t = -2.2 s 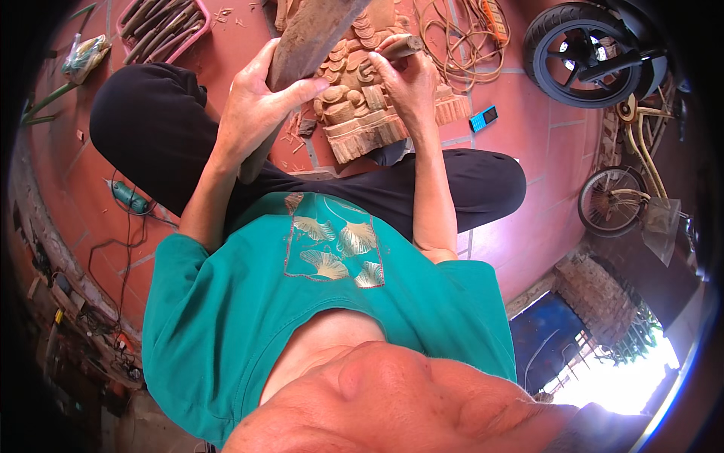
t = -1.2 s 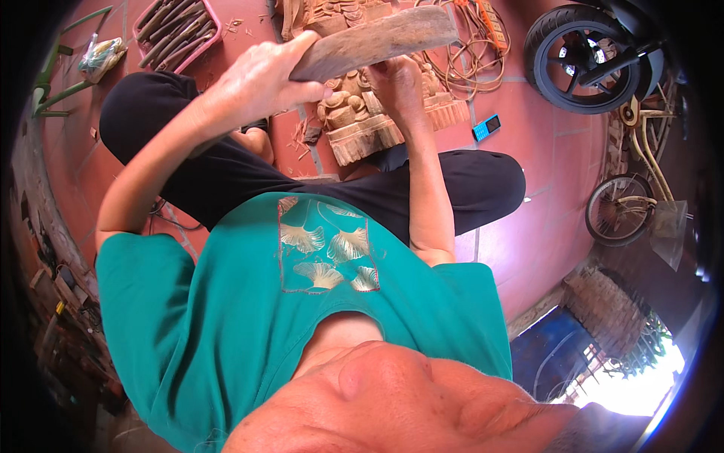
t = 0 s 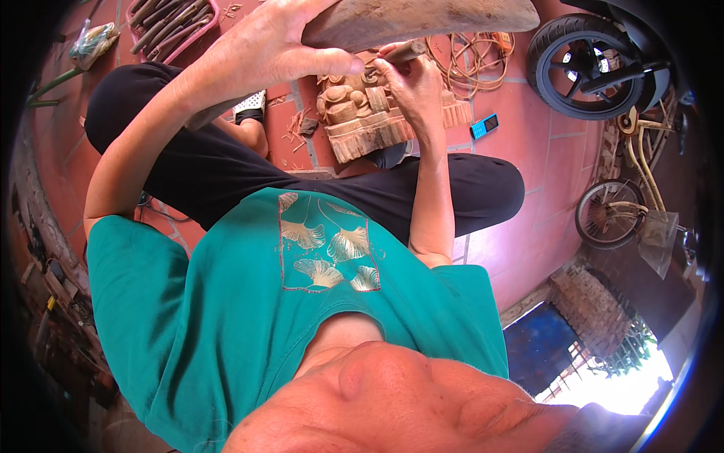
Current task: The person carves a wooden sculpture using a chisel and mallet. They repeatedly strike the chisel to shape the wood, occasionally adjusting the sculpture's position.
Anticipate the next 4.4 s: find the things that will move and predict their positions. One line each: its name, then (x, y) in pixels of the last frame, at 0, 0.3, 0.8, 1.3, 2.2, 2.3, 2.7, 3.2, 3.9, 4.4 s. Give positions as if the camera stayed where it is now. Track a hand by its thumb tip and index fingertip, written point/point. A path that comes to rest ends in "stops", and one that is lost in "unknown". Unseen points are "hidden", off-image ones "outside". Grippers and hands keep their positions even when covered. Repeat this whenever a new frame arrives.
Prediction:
long flat wooden mallet: (337, 23) (340, 53) (335, 45) (344, 36) (336, 52) (336, 47) stops
wooden-handled chisel: (395, 55) (393, 74) (390, 64) (388, 62) (392, 73) (389, 65) (384, 62) (392, 61) (412, 63) (412, 63)
left hand: (353, 65)/(345, 19) (334, 83)/(349, 33) (333, 71)/(345, 20) (348, 75)/(351, 13) (335, 80)/(343, 34) (336, 79)/(343, 30) (335, 74)/(341, 16) (333, 72)/(342, 14) (334, 74)/(345, 15) (334, 75)/(339, 15)
right hand: (377, 60)/(382, 54) (373, 62)/(381, 58) (370, 64)/(382, 59) (374, 68)/(381, 63) (372, 67)/(374, 63) (375, 67)/(377, 63) (373, 68)/(376, 62) (381, 67)/(386, 62) (392, 60)/(404, 51) (389, 56)/(398, 48)

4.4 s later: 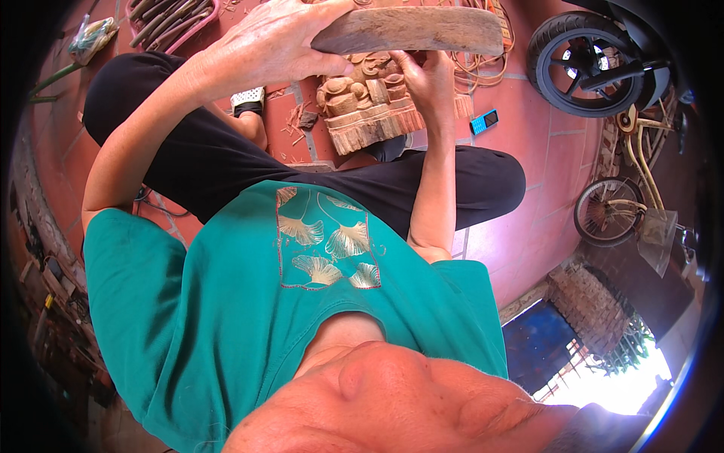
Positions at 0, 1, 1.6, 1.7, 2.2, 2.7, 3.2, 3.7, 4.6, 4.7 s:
long flat wooden mallet: (342, 33) (340, 30) (343, 30) (345, 29) (361, 30) (355, 40) (368, 47) (384, 17) (385, 55) (383, 54)
wooden-handled chisel: (414, 55) (393, 50) (404, 51) (405, 51) (403, 56) (401, 67) (406, 76) (411, 70) (411, 92) (411, 90)
left hand: (336, 65)/(342, 5) (337, 55)/(348, 1) (342, 58)/(344, 5) (346, 59)/(350, 3) (364, 65)/(355, 13) (349, 64)/(363, 12) (361, 71)/(380, 21) (391, 50)/outside (375, 77)/(409, 25) (372, 75)/(405, 24)
right hand: (391, 49)/(401, 41) (375, 53)/(389, 46) (388, 54)/(400, 49) (388, 54)/(401, 50) (384, 56)/(398, 52) (380, 60)/(391, 54) (389, 65)/(394, 61) (391, 71)/(405, 63) (392, 75)/(402, 71) (391, 75)/(401, 71)

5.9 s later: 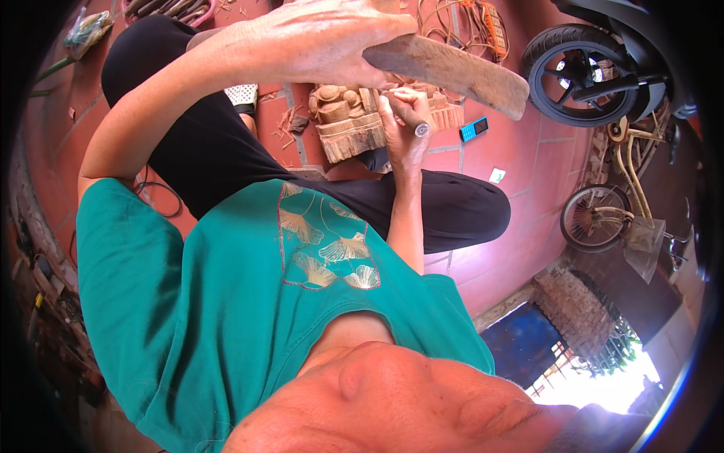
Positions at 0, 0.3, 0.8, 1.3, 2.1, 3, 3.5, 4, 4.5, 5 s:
long flat wooden mallet: (387, 53) (394, 80) (386, 83) (378, 45) (387, 60) (373, 83) (369, 21) (350, 34) (348, 102) (361, 96)
left hand: (373, 76)/(395, 26) (375, 103)/(418, 56) (366, 97)/(411, 57) (370, 72)/(379, 27) (370, 85)/(417, 32) (346, 89)/(386, 55) (414, 68)/(404, 0) (370, 84)/(373, 17) (346, 118)/(379, 76) (344, 98)/(390, 70)

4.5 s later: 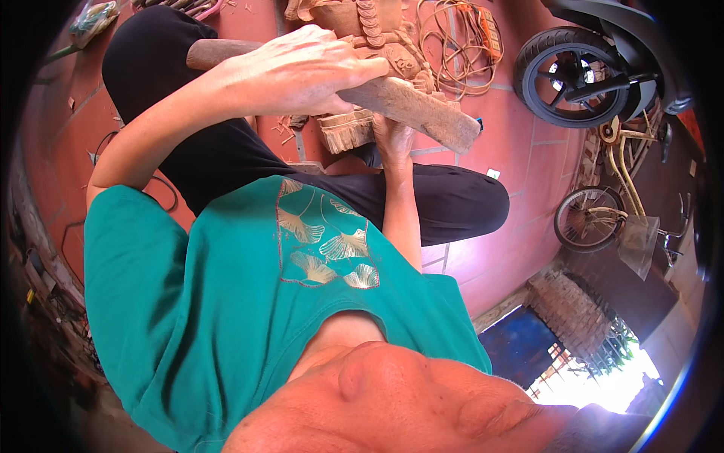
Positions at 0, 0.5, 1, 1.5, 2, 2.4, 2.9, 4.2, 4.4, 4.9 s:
long flat wooden mallet: (356, 88) (369, 83) (393, 18) (394, 25) (395, 43) (382, 53) (376, 36) (387, 38) (374, 33) (363, 29)
wooden-handled chisel: (393, 97) (393, 95) (393, 94) (399, 95) (395, 90) (394, 83) (390, 76) (378, 73) (383, 72) (385, 69)
left hand: (353, 105)/(387, 65) (352, 84)/(398, 60) (386, 46)/(384, 8) (382, 47)/(386, 14) (383, 77)/(389, 32) (360, 70)/(387, 39) (368, 56)/(387, 20) (368, 53)/(384, 19) (353, 57)/(374, 20) (335, 55)/(358, 21)
right hand: (377, 98)/(386, 86) (375, 95)/(384, 84) (377, 90)/(384, 86) (378, 92)/(390, 85) (372, 89)/(384, 77) (375, 82)/(386, 72) (373, 78)/(382, 70) (361, 71)/(373, 68) (364, 71)/(376, 66) (369, 68)/(380, 60)

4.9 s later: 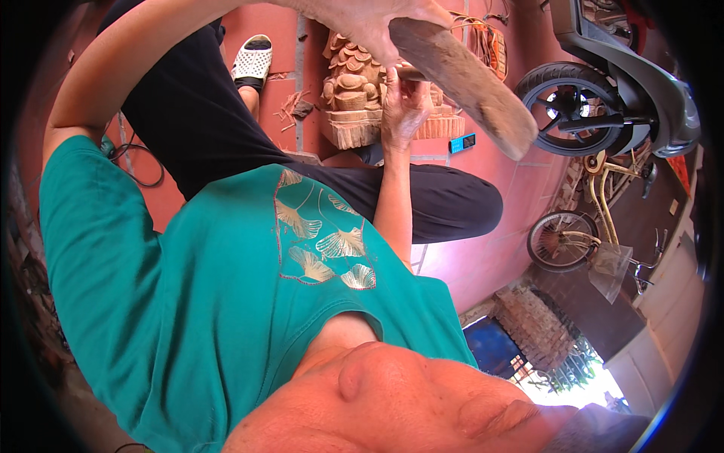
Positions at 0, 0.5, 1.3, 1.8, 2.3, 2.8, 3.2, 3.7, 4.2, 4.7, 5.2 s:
long flat wooden mallet: (412, 36) (420, 24) (393, 30) (405, 27) (416, 26) (412, 26) (418, 14) (408, 1) outside outside outside
wooden-handled chisel: (404, 74) (418, 74) (399, 65) (414, 69) (417, 64) (404, 53) (407, 51) (413, 65) (481, 39) (436, 26) (412, 27)
left hand: (380, 54)/(407, 26) (397, 42)/(411, 8) (373, 39)/(398, 14) (388, 39)/(410, 10) (398, 41)/(417, 10) (387, 38)/(406, 12) (395, 37)/(405, 0) (441, 9)/outside outside outside (455, 3)/outside
right hand: (389, 70)/(401, 64) (403, 68)/(412, 68) (385, 61)/(401, 59) (403, 62)/(414, 61) (403, 58)/(416, 58) (386, 47)/(405, 42) (390, 45)/(408, 42) (391, 57)/(406, 59) (451, 18)/(466, 30) (424, 27)/(430, 21) (402, 28)/(411, 19)

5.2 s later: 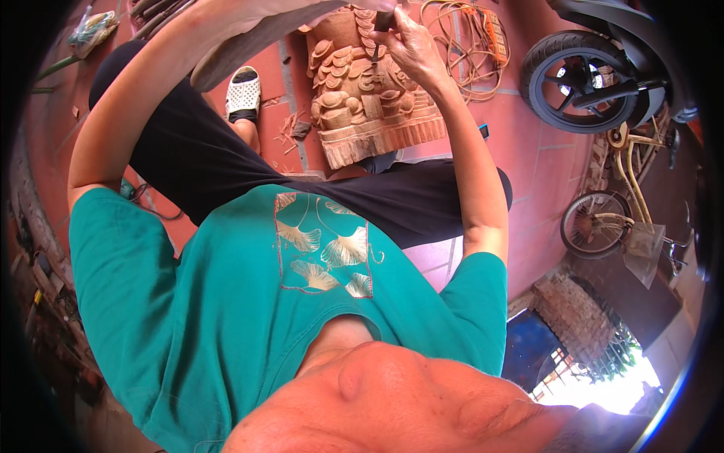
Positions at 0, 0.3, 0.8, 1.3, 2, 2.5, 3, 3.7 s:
long flat wooden mallet: (283, 23) (275, 38) (290, 3) (309, 31) (301, 23) stops
wooden-handled chisel: (381, 29) (375, 22) (374, 24) (371, 31) (373, 27) (368, 27) (364, 28) (355, 29)
left hand: outside (366, 8)/outside (321, 13)/outside (325, 50)/(319, 15) (327, 46)/(320, 8) (318, 54)/(306, 18) (315, 47)/(304, 18) (315, 44)/(303, 11)
right hand: (370, 33)/(379, 21) (364, 34)/(372, 19) (364, 36)/(373, 23) (363, 40)/(372, 27) (365, 36)/(371, 23) (362, 36)/(369, 24) (358, 40)/(364, 27) (350, 41)/(354, 24)

